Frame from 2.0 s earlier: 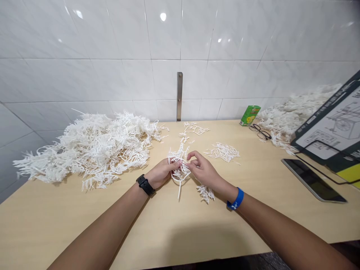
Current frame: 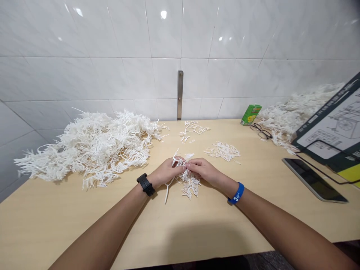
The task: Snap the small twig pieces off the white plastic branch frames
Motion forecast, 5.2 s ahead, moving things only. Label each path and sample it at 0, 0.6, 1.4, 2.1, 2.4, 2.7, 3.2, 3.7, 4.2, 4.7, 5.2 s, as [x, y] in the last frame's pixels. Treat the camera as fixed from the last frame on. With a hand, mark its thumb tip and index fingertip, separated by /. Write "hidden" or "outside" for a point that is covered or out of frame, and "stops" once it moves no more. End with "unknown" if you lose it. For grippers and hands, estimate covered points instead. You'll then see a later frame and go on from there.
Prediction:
left hand: [190, 169]/[187, 168] [188, 169]/[184, 170] [186, 165]/[181, 168] [189, 165]/[184, 164] [189, 170]/[185, 169] [191, 172]/[188, 170] [184, 160]/[177, 162] [186, 160]/[181, 164] [189, 167]/[182, 166] [189, 173]/[184, 173] [184, 168]/[180, 167]
right hand: [186, 165]/[191, 173] [190, 166]/[199, 172] [190, 159]/[193, 165] [183, 164]/[188, 171] [184, 167]/[192, 173] [187, 170]/[196, 173] [196, 160]/[200, 165] [188, 157]/[192, 167] [184, 166]/[192, 172] [185, 171]/[197, 176] [193, 166]/[202, 172]

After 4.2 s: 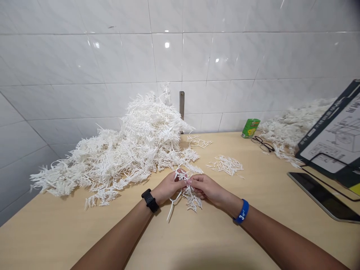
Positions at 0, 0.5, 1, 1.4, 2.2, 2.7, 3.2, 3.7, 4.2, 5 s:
left hand: [192, 182]/[185, 181] [192, 188]/[187, 189] [187, 183]/[183, 182] [183, 174]/[177, 176] [183, 173]/[178, 176] [193, 177]/[187, 177] [193, 181]/[188, 183] [192, 177]/[188, 181] [192, 177]/[187, 185] [184, 171]/[182, 180]
right hand: [187, 181]/[195, 187] [188, 186]/[201, 191] [196, 181]/[205, 187] [207, 163]/[215, 169] [223, 152]/[219, 156] [188, 179]/[195, 188] [189, 182]/[197, 189] [186, 186]/[194, 192] [186, 183]/[187, 191] [195, 175]/[193, 178]

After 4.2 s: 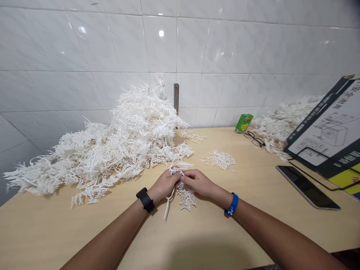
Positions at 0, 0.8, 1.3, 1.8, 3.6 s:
white plastic branch frame: [178, 186] [176, 182] [177, 183] [169, 179] [190, 192]
left hand: [185, 172]/[180, 180] [177, 167]/[175, 175] [183, 171]/[179, 178] [167, 160]/[168, 163] [188, 178]/[185, 180]
right hand: [179, 178]/[180, 186] [188, 170]/[186, 173] [179, 178]/[184, 186] [196, 162]/[202, 169] [189, 139]/[188, 138]

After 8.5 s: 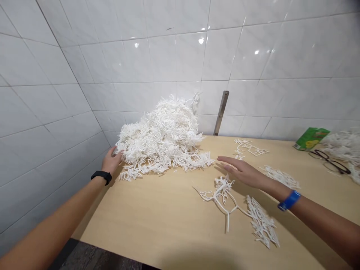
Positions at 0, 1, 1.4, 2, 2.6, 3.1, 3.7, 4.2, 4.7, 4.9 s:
white plastic branch frame: [231, 202] [231, 202] [231, 202] [231, 202] [197, 216] [208, 221] stops
small pile of white twig pieces: [280, 177] [280, 177] [295, 182] [351, 202] [351, 202] [351, 202] [351, 202] [324, 198] [300, 195] [300, 195]
stripped white plastic frame scraps: [247, 149] [247, 149] [247, 149] [243, 149] [235, 155] [237, 155] [245, 141] [250, 146] stops
right hand: [223, 166]/[216, 159] [195, 208]/[188, 183] [255, 170]/[256, 160] [248, 147]/[254, 142] [238, 155]/[235, 151] [244, 147]/[243, 143] [240, 149]/[239, 142] [302, 178]/[287, 175] [337, 192]/[336, 176] outside

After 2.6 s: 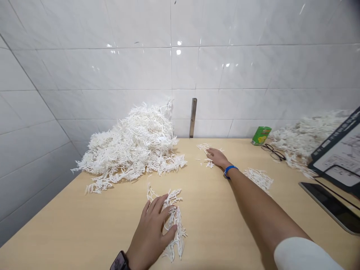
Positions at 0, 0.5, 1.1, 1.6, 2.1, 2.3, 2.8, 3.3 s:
stripped white plastic frame scraps: [206, 154] [206, 154] [211, 141] [215, 145] stops
right hand: [208, 154]/[207, 150] [211, 146]/[211, 143] [208, 148]/[208, 142] [252, 168]/[243, 167] [272, 175]/[272, 163] [310, 190]/[321, 188] [300, 184]/[296, 177] [254, 181]/[246, 176]

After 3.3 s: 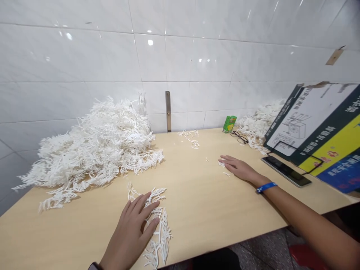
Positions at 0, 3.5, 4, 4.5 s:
white plastic branch frame: [155, 215] hidden hidden [144, 209]
stripped white plastic frame scraps: [190, 137] [193, 133] [209, 135] [210, 136]
right hand: [225, 165]/[218, 161] [189, 139]/[188, 137] [205, 130]/[205, 131] [189, 154]/[186, 154]

